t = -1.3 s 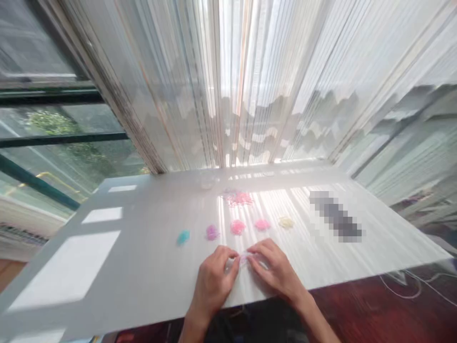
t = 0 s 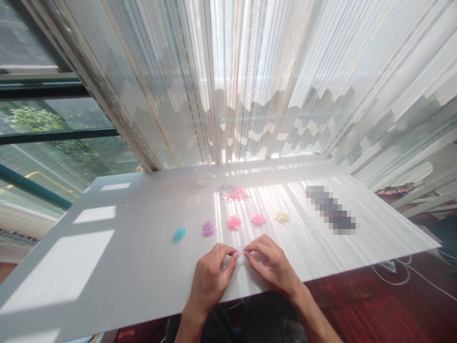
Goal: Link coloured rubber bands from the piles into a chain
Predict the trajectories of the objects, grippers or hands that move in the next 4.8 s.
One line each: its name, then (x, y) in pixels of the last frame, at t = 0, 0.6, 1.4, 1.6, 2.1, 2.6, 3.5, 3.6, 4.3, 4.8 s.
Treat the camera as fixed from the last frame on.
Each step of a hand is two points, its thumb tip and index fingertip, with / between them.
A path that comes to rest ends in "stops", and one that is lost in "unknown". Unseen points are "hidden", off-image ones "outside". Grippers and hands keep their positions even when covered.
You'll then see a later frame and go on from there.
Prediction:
right hand: (248, 254)/(243, 254) (251, 252)/(245, 254) (252, 248)/(247, 248) (253, 245)/(249, 244) (253, 245)/(248, 244) (251, 253)/(243, 253) (248, 254)/(244, 255) (249, 251)/(245, 253) (290, 216)/(290, 218) (292, 215)/(291, 216)

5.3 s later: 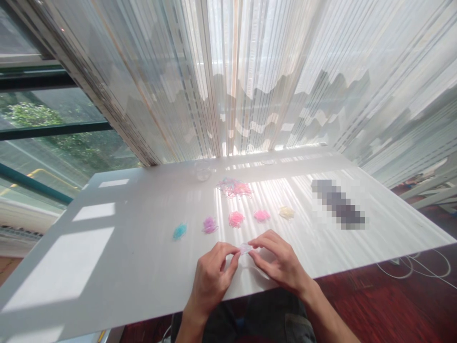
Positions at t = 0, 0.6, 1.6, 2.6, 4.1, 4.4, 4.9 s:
left hand: (236, 255)/(239, 255) (238, 257)/(241, 254) (239, 256)/(241, 256) (201, 232)/(202, 229) (233, 254)/(238, 255) (231, 253)/(235, 255) (231, 253)/(233, 252)
right hand: (252, 251)/(248, 248) (251, 252)/(247, 254) (251, 253)/(248, 254) (254, 247)/(250, 251) (250, 251)/(245, 252) (254, 246)/(249, 249) (260, 239)/(256, 238)

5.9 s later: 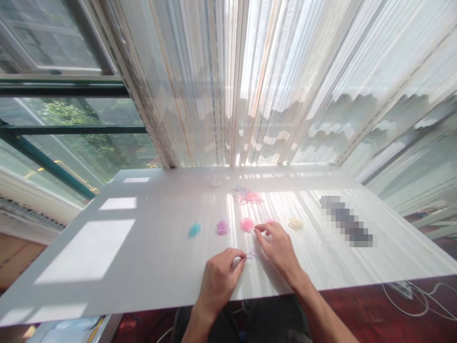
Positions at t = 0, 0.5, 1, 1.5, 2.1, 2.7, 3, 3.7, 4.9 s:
teal rubber band: hidden hidden hidden (213, 241) (186, 235) (190, 240) stops
left hand: (242, 258)/(246, 260) (242, 259)/(246, 259) (243, 259)/(245, 258) (212, 243)/(213, 243) (185, 236)/(185, 233) (243, 259)/(246, 254) (241, 256)/(243, 262) (239, 255)/(241, 260) (243, 259)/(246, 261)
right hand: (258, 230)/(255, 231) (254, 257)/(250, 256) (256, 257)/(251, 255) (258, 249)/(255, 254) (259, 249)/(256, 254) (266, 260)/(261, 258) (264, 255)/(260, 258) (254, 257)/(249, 258) (255, 258)/(252, 259)

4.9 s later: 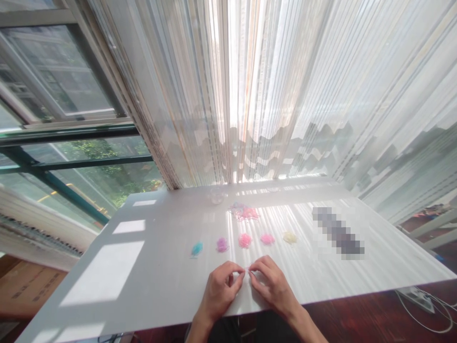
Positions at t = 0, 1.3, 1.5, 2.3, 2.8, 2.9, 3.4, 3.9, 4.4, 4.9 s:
small tangle of pastel rubber bands: (247, 272) (250, 266) (249, 265) (255, 267) stops
left hand: (242, 275)/(245, 277) (217, 246)/(218, 248) (217, 246)/(219, 248) (249, 273)/(250, 268) (245, 269)/(247, 272) (245, 269)/(247, 272) (250, 268)/(253, 268) (248, 268)/(251, 268) (244, 258)/(246, 260) (240, 241)/(242, 241)
right hand: (253, 273)/(250, 274) (254, 266)/(252, 269) (256, 265)/(252, 269) (266, 268)/(262, 261) (264, 268)/(261, 273) (264, 268)/(262, 272) (261, 268)/(258, 271) (259, 267)/(257, 271) (261, 263)/(258, 267) (262, 263)/(258, 267)

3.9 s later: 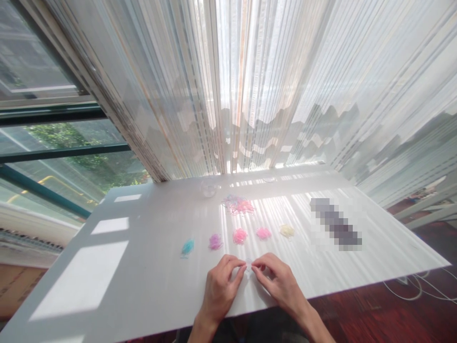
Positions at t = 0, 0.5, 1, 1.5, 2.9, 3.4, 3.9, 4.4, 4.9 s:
left hand: (243, 268)/(246, 267) (238, 258)/(240, 259) (234, 238)/(236, 238) (233, 238)/(236, 237) (247, 269)/(250, 263) (245, 267)/(248, 269) stops
right hand: (255, 266)/(252, 270) (257, 262)/(253, 265) (257, 262)/(254, 266) (258, 261)/(254, 266) (261, 267)/(257, 270) (259, 267)/(256, 269) (260, 266)/(257, 270) (260, 254)/(258, 256) (255, 254)/(253, 257)

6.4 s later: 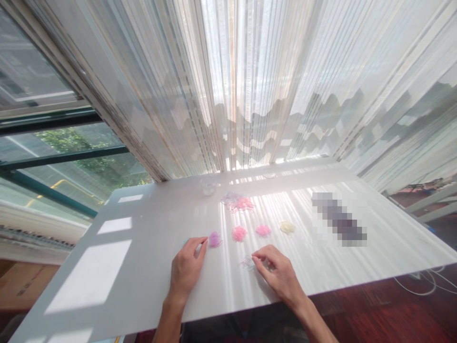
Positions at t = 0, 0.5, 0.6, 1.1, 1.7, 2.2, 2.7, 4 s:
left hand: (205, 242)/(208, 240) (242, 270)/(244, 264) (244, 270)/(246, 264) (241, 264)/(244, 266) (243, 264)/(247, 264) (242, 257)/(245, 259) stops
right hand: (256, 256)/(253, 261) (263, 259)/(255, 258) (261, 262)/(255, 261) (256, 263)/(252, 260) (259, 262)/(254, 266) (284, 242)/(282, 244) (283, 242)/(281, 244) (276, 248)/(276, 247)

